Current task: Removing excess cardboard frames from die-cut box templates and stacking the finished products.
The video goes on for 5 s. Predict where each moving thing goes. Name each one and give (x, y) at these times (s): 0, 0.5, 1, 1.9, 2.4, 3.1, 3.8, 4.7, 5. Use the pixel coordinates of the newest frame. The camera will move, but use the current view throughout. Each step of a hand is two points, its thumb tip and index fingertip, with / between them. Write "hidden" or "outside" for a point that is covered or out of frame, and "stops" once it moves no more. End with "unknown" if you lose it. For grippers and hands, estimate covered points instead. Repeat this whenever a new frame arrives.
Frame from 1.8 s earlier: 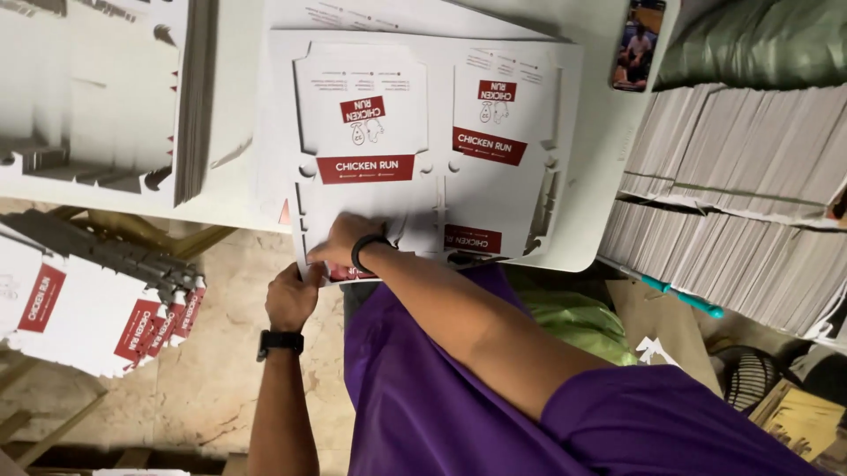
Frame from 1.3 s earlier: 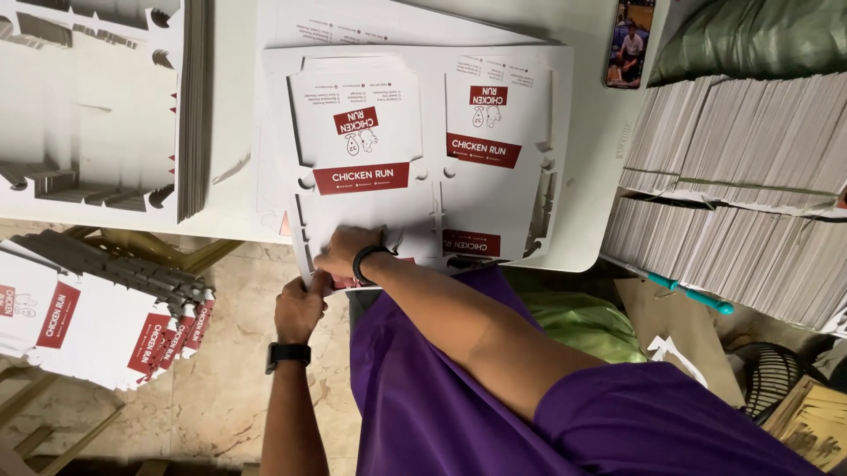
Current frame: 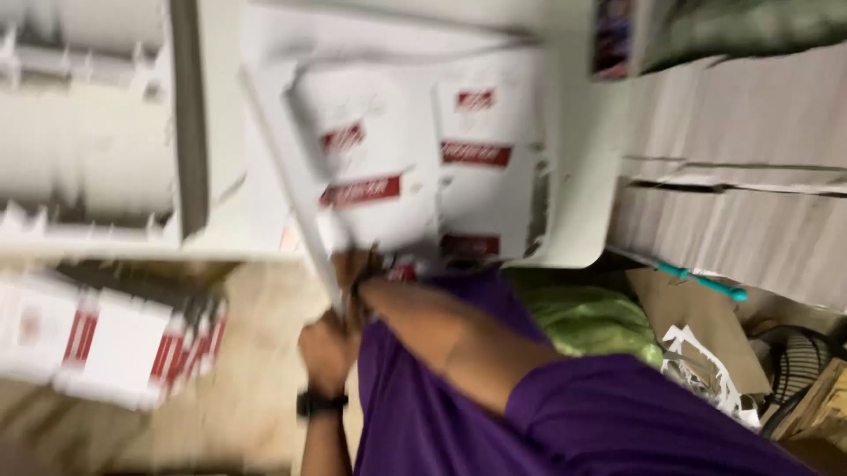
white cardboard offcut frame: (413, 172) (427, 169) (426, 178) (420, 168) (428, 169) (434, 176) (428, 173) (433, 178) (427, 170)
left hand: (348, 298)/(345, 326) (306, 284)/(286, 286) (424, 271)/(418, 190) (422, 268)/(423, 193) (420, 266)/(422, 195) (324, 208)/(314, 155) (311, 206)/(308, 172) (303, 208)/(311, 173) (303, 209)/(309, 179)
right hand: (347, 268)/(349, 272) (412, 231)/(414, 255) (455, 261)/(423, 281) (437, 259)/(417, 287) (436, 258)/(439, 267) (448, 258)/(435, 283) (443, 260)/(436, 294) (436, 262)/(431, 282) (454, 300)/(455, 313)

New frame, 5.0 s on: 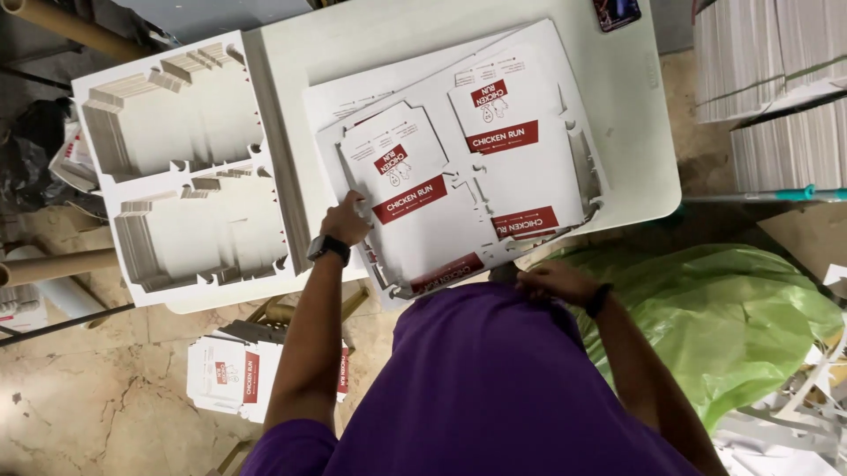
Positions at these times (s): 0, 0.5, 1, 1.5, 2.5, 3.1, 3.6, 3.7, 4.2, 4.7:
white cardboard offcut frame: (461, 167) (460, 165) (461, 166) (472, 166) (489, 180) (491, 180) (345, 171) (304, 190) (166, 225) (156, 197)
left hand: (366, 226)/(366, 202) (364, 228)/(366, 201) (366, 231)/(364, 203) (368, 216)/(372, 192) (383, 221)/(386, 199) (358, 220)/(371, 191) (189, 310)/(185, 277) (174, 336)/(164, 302) (125, 407)/(106, 368) (134, 347)/(115, 320)
right hand: (516, 273)/(524, 288) (584, 155)/(584, 125) (583, 137)/(562, 106) (601, 138)/(582, 117) (624, 152)/(604, 129) (663, 133)/(639, 97) (610, 55)/(561, 19) (544, 58)/(494, 34) (239, 26)/(202, 39) (163, 35)/(153, 65)

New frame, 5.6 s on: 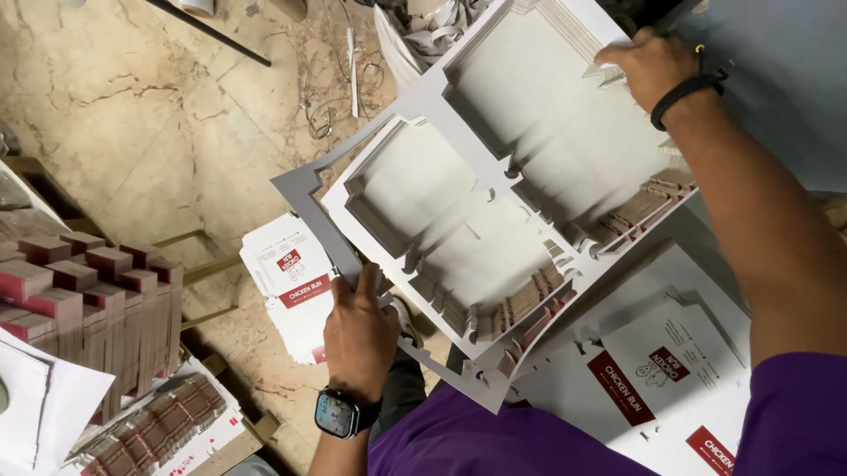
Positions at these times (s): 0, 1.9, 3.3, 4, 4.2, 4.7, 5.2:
Chicken Run die-cut box blanks: (619, 389) (619, 389) (619, 389) (620, 388) (615, 441) outside (230, 422)
left hand: (374, 312)/(377, 272) (418, 262)/(408, 243) (483, 414)/(462, 429) (581, 457)/(578, 446) outside outside (194, 474)/(208, 474)
right hand: (649, 66)/(601, 56) (639, 84)/(590, 37) outside outside outside (548, 471)/(547, 455) (509, 437)/(506, 424)

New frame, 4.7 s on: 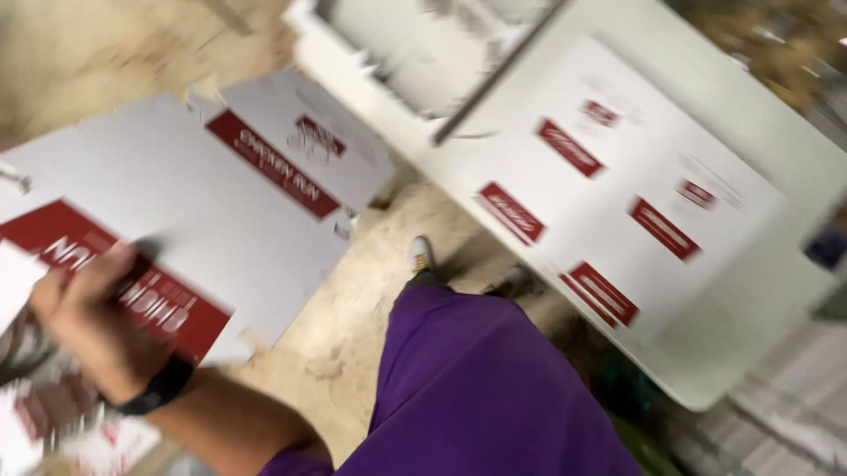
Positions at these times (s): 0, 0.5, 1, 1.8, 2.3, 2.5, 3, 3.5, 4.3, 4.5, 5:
Chicken Run die-cut box blanks: (225, 198) (204, 234) (241, 141) (275, 151) stops
Chicken Run printed full sheets: (619, 192) (619, 192) (619, 192) (619, 192) (610, 183) (609, 181) (626, 180) (637, 177) (615, 181) stops
left hand: (126, 250)/(99, 264) (164, 228)/(178, 242) (222, 202)/(250, 216) (402, 195)/(406, 196) (464, 181)/(447, 156) (466, 179)/(448, 159) (468, 165)/(450, 156) (488, 154)/(475, 160) (468, 169)/(452, 159) (472, 169)/(456, 157) (473, 170)/(458, 158)
right hand: (525, 330)/(522, 320) (482, 270)/(479, 266) (487, 279)/(483, 279) (525, 385)/(528, 372) (649, 362)/(644, 364) (677, 354)/(673, 353) (656, 319)/(673, 322) (633, 301)/(673, 308) stops

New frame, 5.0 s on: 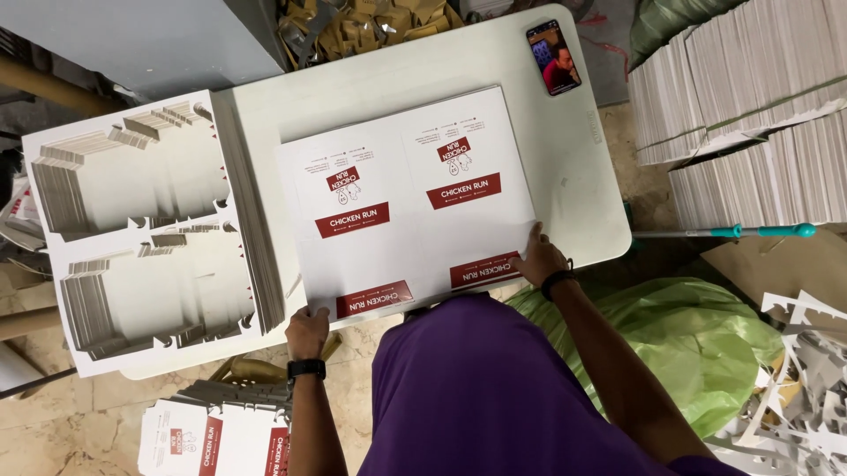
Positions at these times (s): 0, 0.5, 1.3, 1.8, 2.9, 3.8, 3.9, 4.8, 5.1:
Chicken Run printed full sheets: (408, 206) (408, 206) (410, 206) (410, 207) (415, 222) stops
left hand: (326, 311)/(313, 311) (324, 311)/(314, 311) (321, 302)/(311, 308) (326, 287)/(325, 287) (350, 346)/(312, 322) (347, 350)/(323, 367) (369, 350)/(368, 364) (475, 291)/(474, 302) (473, 292)/(475, 303)
right hand: (509, 260)/(539, 224) (510, 260)/(538, 224) (510, 261)/(538, 225) (513, 261)/(541, 224) (524, 299)/(551, 245) (524, 310)/(511, 266) (533, 306)/(519, 273) (486, 296)/(441, 249) (487, 294)/(442, 247)

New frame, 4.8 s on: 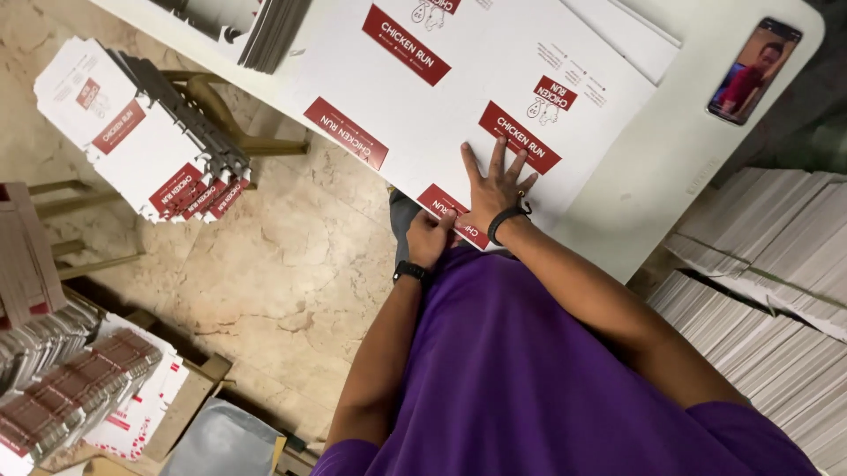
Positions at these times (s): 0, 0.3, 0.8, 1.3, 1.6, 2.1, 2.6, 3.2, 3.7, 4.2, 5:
left hand: (457, 210)/(446, 218) (455, 209)/(448, 219) (454, 219)/(450, 220) (456, 225)/(447, 225) (453, 218)/(443, 229) (487, 237)/(535, 206) (473, 232)/(540, 189) (478, 227)/(543, 188) (495, 232)/(549, 189) (485, 210)/(548, 184) (484, 213)/(543, 191)
right hand: (462, 222)/(466, 146) (463, 222)/(468, 145) (467, 212)/(468, 142) (469, 214)/(467, 142) (499, 190)/(505, 179) (511, 248)/(490, 254) (502, 246)/(469, 244) (495, 247)/(458, 251) (492, 239)/(470, 253) (488, 226)/(466, 251) (494, 224)/(481, 263)

